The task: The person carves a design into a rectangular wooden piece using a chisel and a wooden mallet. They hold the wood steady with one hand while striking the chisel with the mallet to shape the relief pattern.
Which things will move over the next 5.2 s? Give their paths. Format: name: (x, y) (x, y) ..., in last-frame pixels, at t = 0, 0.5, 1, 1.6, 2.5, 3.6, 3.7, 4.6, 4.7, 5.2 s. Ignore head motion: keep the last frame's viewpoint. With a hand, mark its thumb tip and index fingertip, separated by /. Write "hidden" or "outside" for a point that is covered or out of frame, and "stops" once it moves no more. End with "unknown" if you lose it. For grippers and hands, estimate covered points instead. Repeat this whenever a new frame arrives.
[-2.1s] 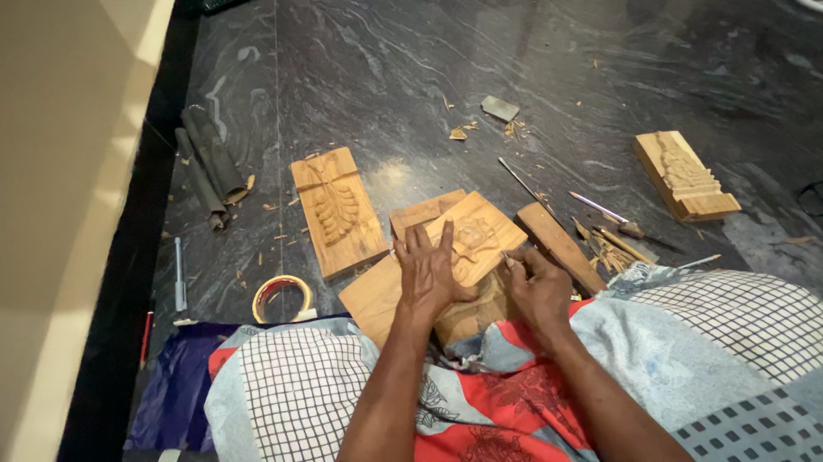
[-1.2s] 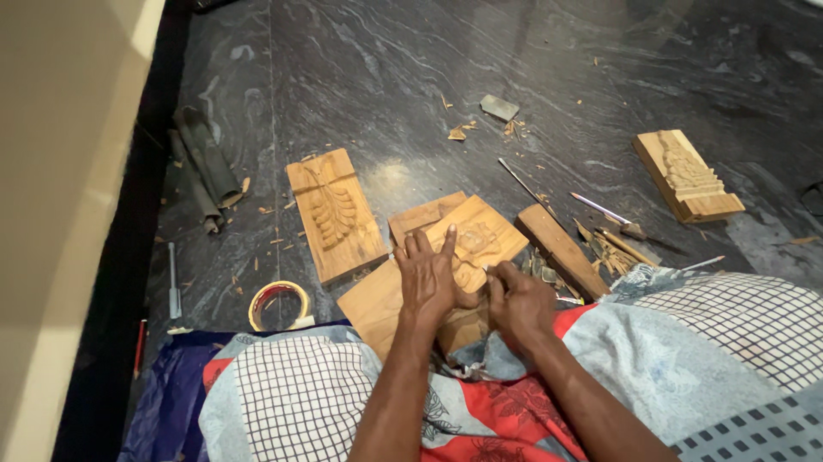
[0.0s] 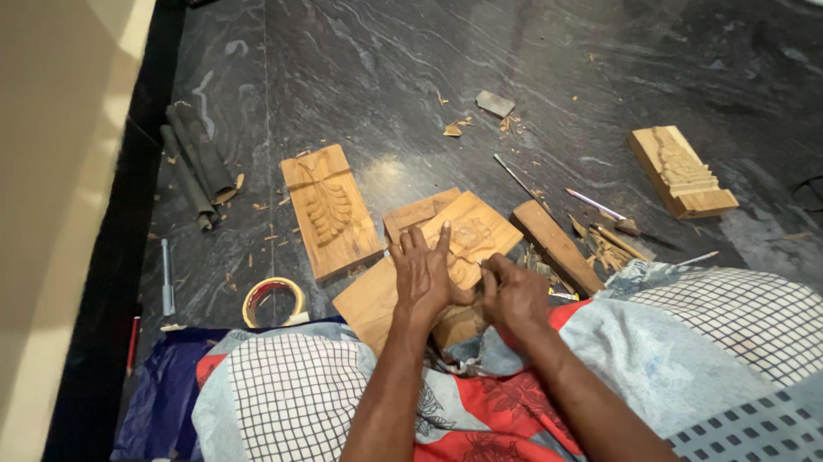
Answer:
left hand: (468, 299)/(442, 222) (468, 298)/(443, 220) (468, 302)/(440, 222) (469, 293)/(437, 220) (463, 284)/(432, 222) (449, 272)/(429, 220) (443, 259)/(430, 217) (448, 262)/(431, 214) (447, 252)/(431, 209) (467, 286)/(432, 220)
right hand: (481, 271)/(484, 268) (496, 252)/(489, 253) (485, 276)/(488, 264) (481, 266)/(486, 267) (471, 277)/(474, 263) (476, 265)/(478, 262) (474, 268)/(476, 260) (475, 264)/(477, 259) (476, 261)/(479, 259) (478, 257)/(481, 257)

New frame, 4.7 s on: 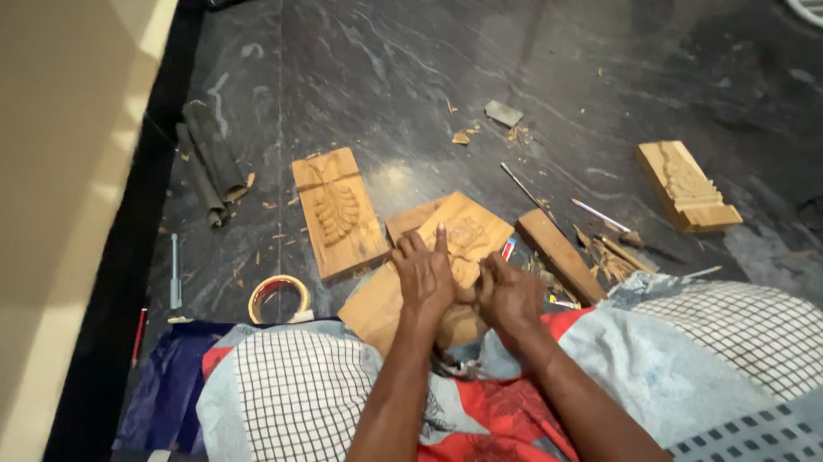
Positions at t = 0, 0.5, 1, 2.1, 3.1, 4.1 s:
left hand: (451, 263)/(436, 219) (470, 296)/(437, 230) (467, 299)/(438, 234) (464, 282)/(445, 222) (473, 303)/(441, 230) (472, 309)/(441, 231)
right hand: (480, 272)/(482, 270) (481, 268)/(485, 268) (479, 271)/(483, 273) (479, 271)/(485, 274) (490, 274)/(493, 271) (493, 267)/(498, 264)

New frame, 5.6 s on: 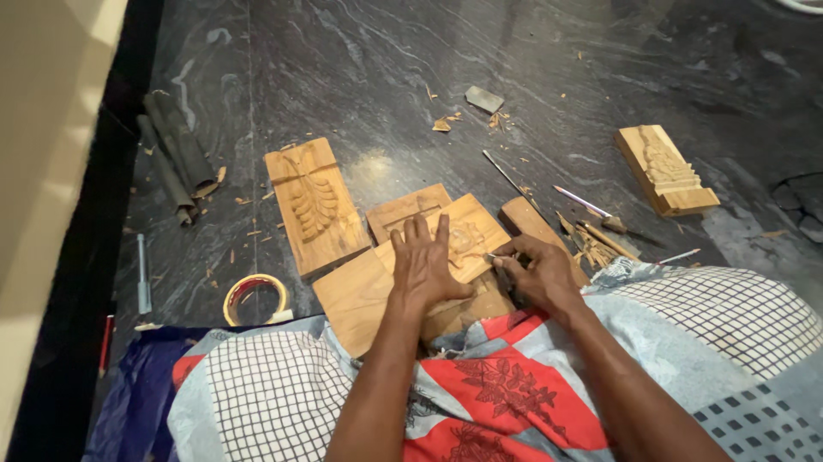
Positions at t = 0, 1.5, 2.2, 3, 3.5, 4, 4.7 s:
long wooden plank with floral carving: (411, 267) (409, 265) (416, 269) (420, 268) (430, 269) (449, 287) (462, 295)
small metal chisel: (499, 258) (484, 242) (515, 250) (504, 250) (516, 244) (506, 237) (499, 236)
left hand: (469, 294)/(441, 212) (469, 293)/(444, 215) (476, 295)/(444, 215) (448, 307)/(424, 226) (476, 288)/(418, 228) (501, 305)/(422, 237) (488, 304)/(435, 228)
right hand: (498, 261)/(501, 255) (500, 260)/(491, 255) (523, 255)/(520, 252) (501, 260)/(503, 256) (520, 247)/(519, 238) (509, 242)/(510, 236) (502, 241)/(503, 239)

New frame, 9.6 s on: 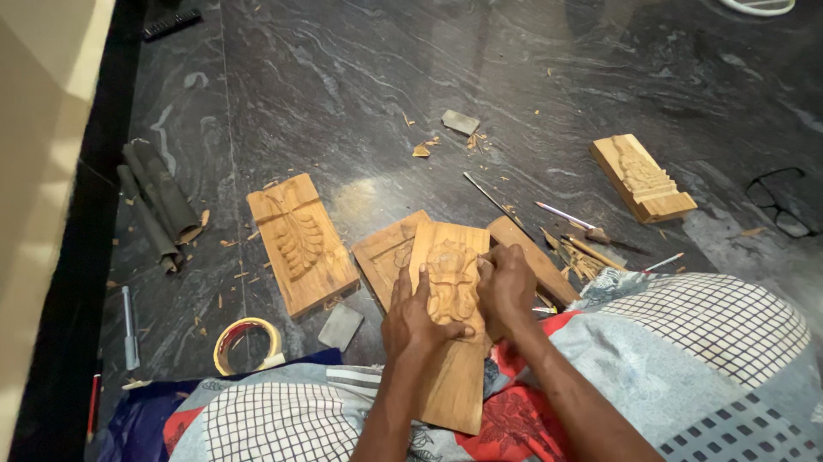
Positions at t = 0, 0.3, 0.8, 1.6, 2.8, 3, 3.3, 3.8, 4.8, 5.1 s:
small metal chisel: (482, 259) hidden hidden (482, 254) (471, 272) (488, 257) (479, 263) (488, 258) (511, 244) (512, 240)
left hand: (469, 336)/(420, 266) (468, 335)/(421, 268) (470, 333)/(422, 266) (469, 332)/(421, 264) (469, 335)/(421, 267) (470, 334)/(421, 266) (473, 335)/(424, 263) (471, 333)/(422, 264) (477, 312)/(441, 253) (496, 316)/(473, 279)
right hand: (479, 261)/(486, 263) (472, 273)/(478, 269) (475, 261)/(482, 261) (482, 255)/(487, 255) (478, 271)/(480, 273) (488, 258)/(492, 260) (479, 263)/(485, 262) (489, 257)/(494, 257) (512, 251)/(511, 244) (520, 240)/(519, 238)

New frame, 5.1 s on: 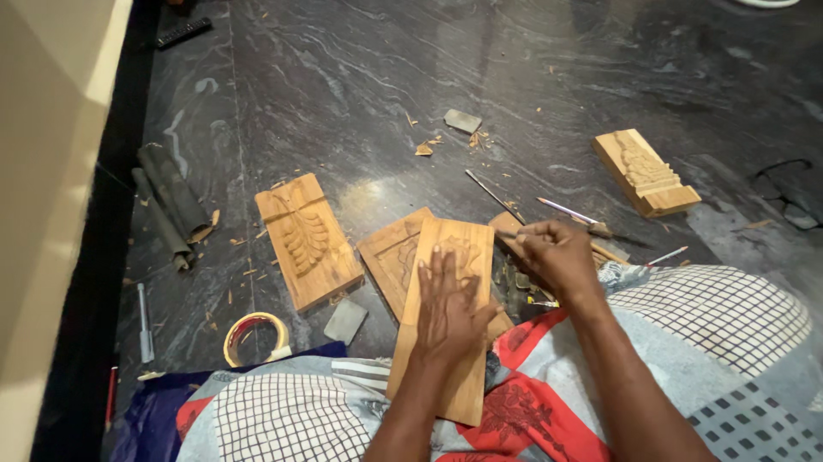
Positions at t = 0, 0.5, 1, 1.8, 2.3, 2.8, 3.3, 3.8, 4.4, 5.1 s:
small metal chisel: (513, 236) (501, 247) (487, 243) stops
left hand: (497, 312)/(474, 275) (495, 327)/(417, 276) (475, 338)/(413, 271) stops
right hand: (521, 237)/(520, 234) (510, 230)/(501, 245) (481, 244)/(482, 249) (477, 248)/(482, 250) (482, 241)/(484, 243) (476, 245)/(481, 250) stops

